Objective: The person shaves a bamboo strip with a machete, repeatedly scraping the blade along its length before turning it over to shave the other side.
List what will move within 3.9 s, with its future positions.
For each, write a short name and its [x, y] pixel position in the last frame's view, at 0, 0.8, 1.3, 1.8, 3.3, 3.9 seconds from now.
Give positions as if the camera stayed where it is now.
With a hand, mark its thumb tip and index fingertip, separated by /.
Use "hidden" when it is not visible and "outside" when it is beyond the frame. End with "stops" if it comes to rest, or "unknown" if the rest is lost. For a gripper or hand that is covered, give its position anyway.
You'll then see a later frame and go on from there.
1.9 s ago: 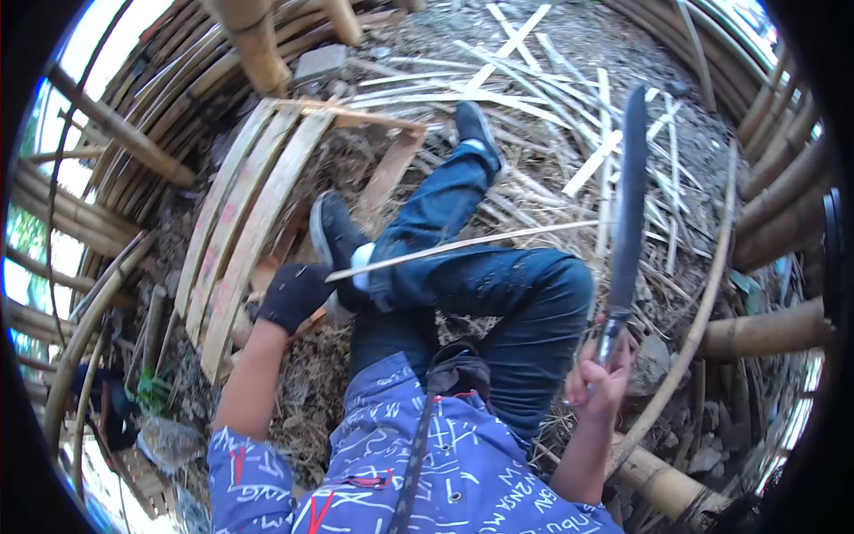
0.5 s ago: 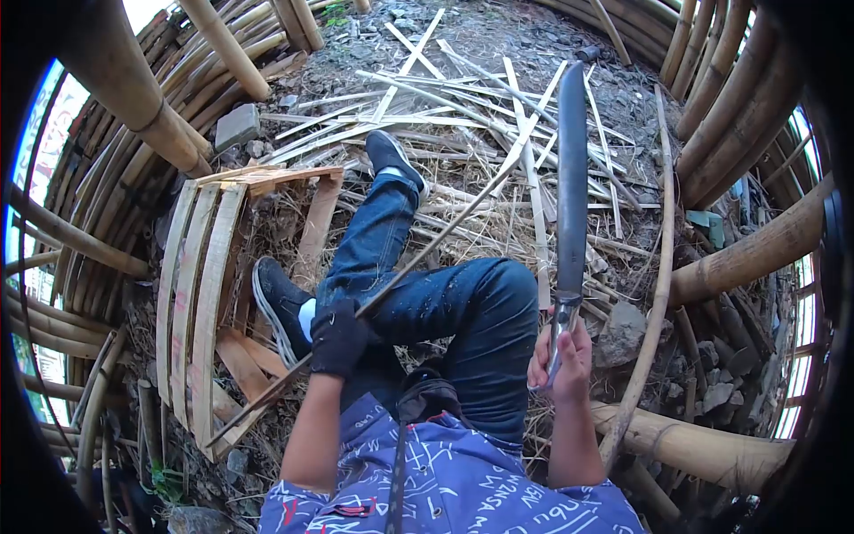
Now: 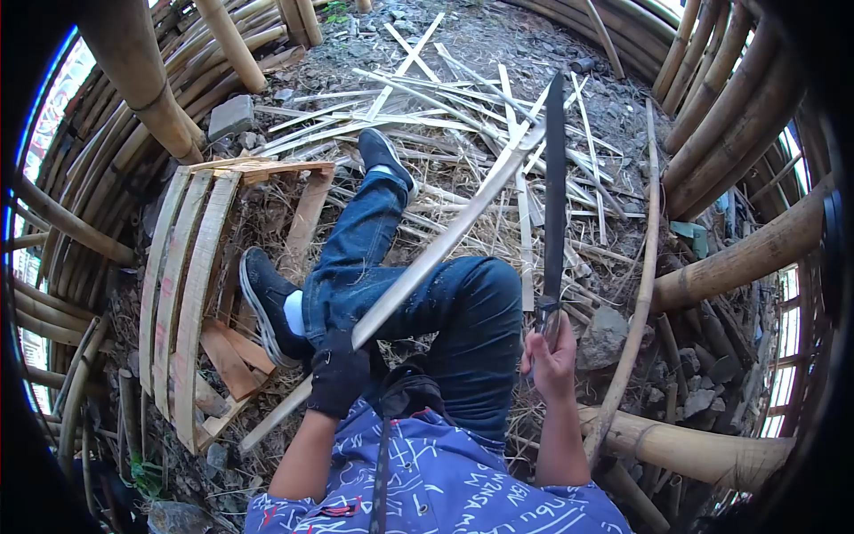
long-bladed machete: [554, 224] [501, 257] [497, 264] [543, 237] [558, 203] [547, 203]
split bamboo strip: [407, 283] [458, 329] [474, 318] [485, 311] [463, 327] [464, 325]
left hand: [360, 341]/[353, 328] [421, 366]/[398, 358] [423, 356]/[415, 350] [422, 356]/[421, 346] [407, 377]/[400, 377] [408, 378]/[402, 376]
right hand: [531, 328]/[536, 312] [528, 341]/[536, 334] [530, 328]/[547, 340] [558, 306]/[573, 326] [577, 256]/[595, 281] [578, 253]/[595, 274]

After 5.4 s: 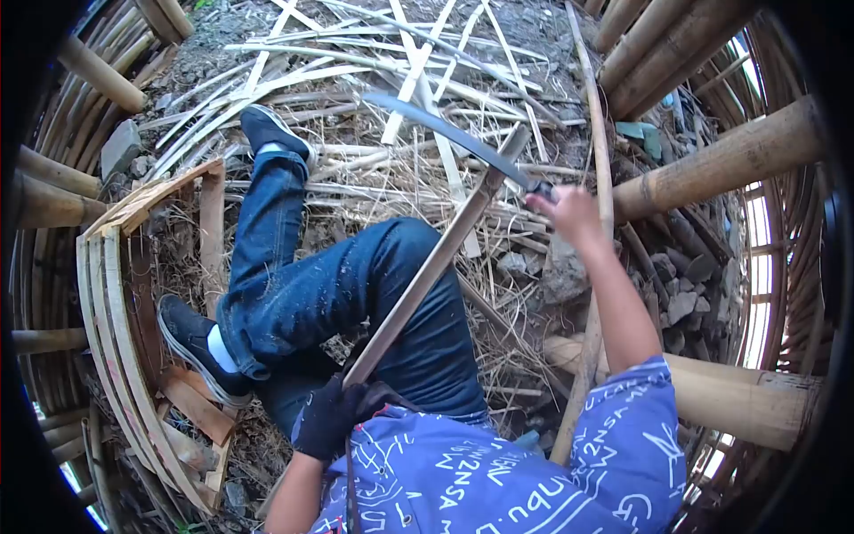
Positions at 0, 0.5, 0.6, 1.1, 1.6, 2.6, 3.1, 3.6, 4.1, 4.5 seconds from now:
long-bladed machete: [467, 142] [530, 110] [549, 141] [466, 157] [460, 147] [453, 157] [461, 142] [429, 181] [430, 187] [438, 175]
split bamboo strip: [400, 314] [405, 303] [402, 305] [399, 304] [395, 307] [393, 306] [385, 336] [377, 347] stops
left hand: [360, 387]/[352, 383] [346, 387]/[346, 385] [345, 384]/[346, 386] [348, 389]/[340, 389] [353, 385]/[347, 389] [353, 382]/[348, 386] [378, 403]/[350, 394] [346, 421]/[325, 415] [340, 416]/[323, 414] [340, 412]/[323, 408]
right hand: [528, 186]/[556, 201] [557, 183]/[562, 218] [559, 193]/[549, 231] [530, 221]/[558, 239] [512, 213]/[536, 226] [498, 222]/[521, 234] [492, 228]/[506, 247] [482, 258]/[509, 260] [491, 256]/[519, 266] [488, 258]/[513, 267]

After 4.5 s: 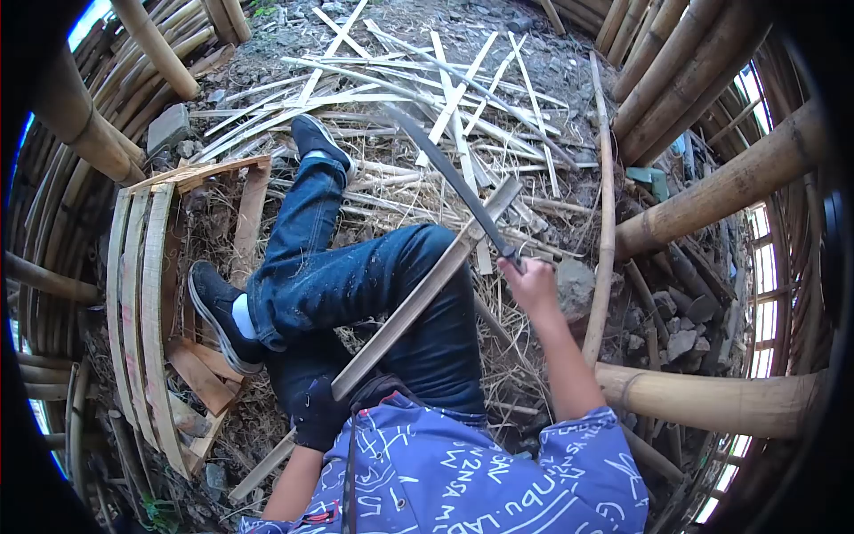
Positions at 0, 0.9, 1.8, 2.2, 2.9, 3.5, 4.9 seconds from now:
long-bladed machete: [463, 190] [458, 190] [478, 173] [482, 190] [507, 198] [491, 201] [481, 200]
split bamboo strip: [390, 332] [391, 329] [387, 329] [387, 333] [391, 330] [387, 334] [364, 351]
left hand: [346, 391]/[331, 385] [350, 387]/[336, 379] [359, 391]/[332, 382] [357, 391]/[331, 381] [364, 394]/[334, 380] [358, 390]/[332, 381] [339, 393]/[325, 389]
right hand: [499, 260]/[519, 275] [490, 258]/[502, 276] [481, 258]/[492, 269] [492, 261]/[498, 268] [496, 271]/[498, 289] [488, 281]/[493, 297] [494, 285]/[498, 308]

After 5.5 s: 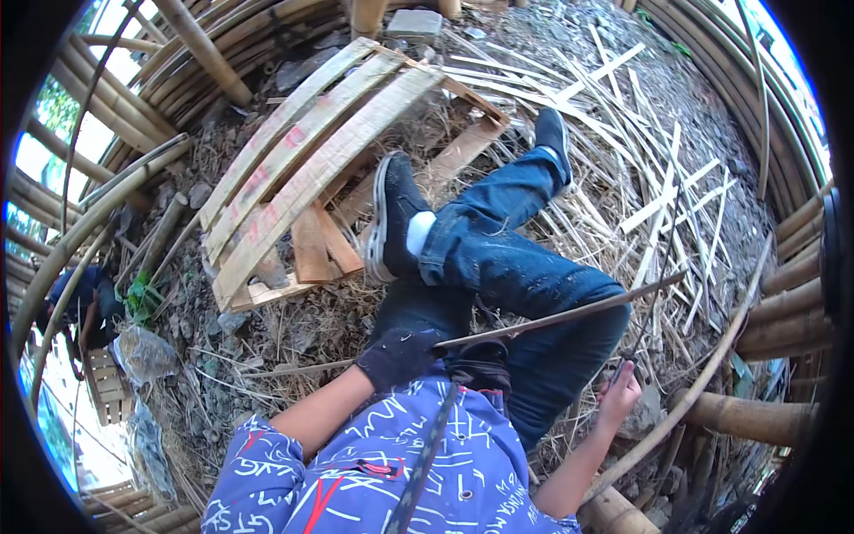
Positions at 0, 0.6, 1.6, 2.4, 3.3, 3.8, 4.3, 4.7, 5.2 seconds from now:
long-bladed machete: [660, 283] [655, 261] [652, 256] [654, 252] [645, 268] [652, 262] [673, 281] [690, 308] [638, 262]
split bamboo strip: [487, 335] [505, 331] [512, 329] [514, 327] [520, 319] [518, 321] [516, 319] [520, 322] [500, 327]
left hand: [439, 350]/[446, 338] [446, 355]/[450, 344] [447, 354]/[453, 343] [449, 352]/[452, 343] [444, 350]/[442, 343] [449, 348]/[442, 344] [446, 351]/[438, 344] [447, 346]/[447, 334] [433, 350]/[430, 329]
right hand: [632, 357]/[612, 378] [642, 344]/[639, 371] [645, 325]/[641, 351] [645, 317]/[642, 343] [649, 331]/[643, 358] [651, 326]/[650, 351] [658, 344]/[648, 370] [649, 360]/[630, 377] [641, 330]/[640, 354]

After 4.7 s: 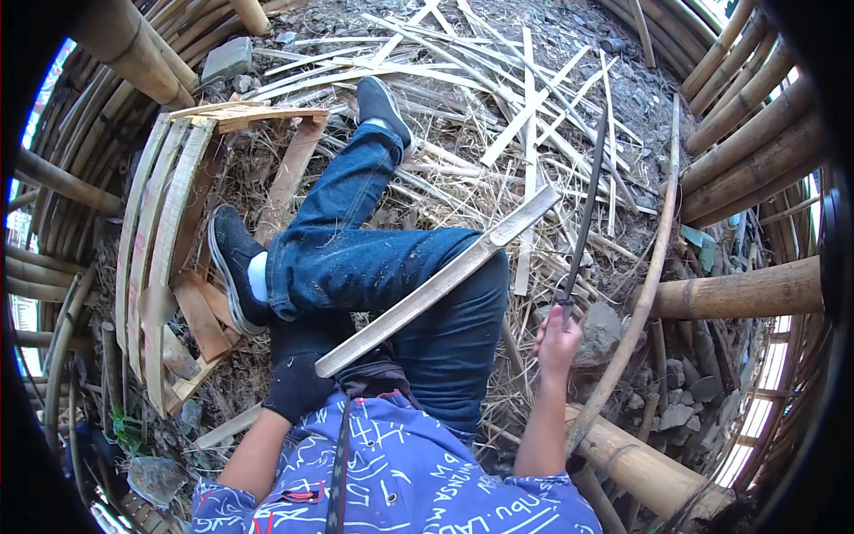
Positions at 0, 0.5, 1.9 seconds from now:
long-bladed machete: [587, 220] [493, 199] [523, 262]
split bamboo strip: [392, 318] [377, 329] [386, 328]
right hand: [556, 300]/[545, 324] [526, 274]/[545, 295] [511, 336]/[506, 314]

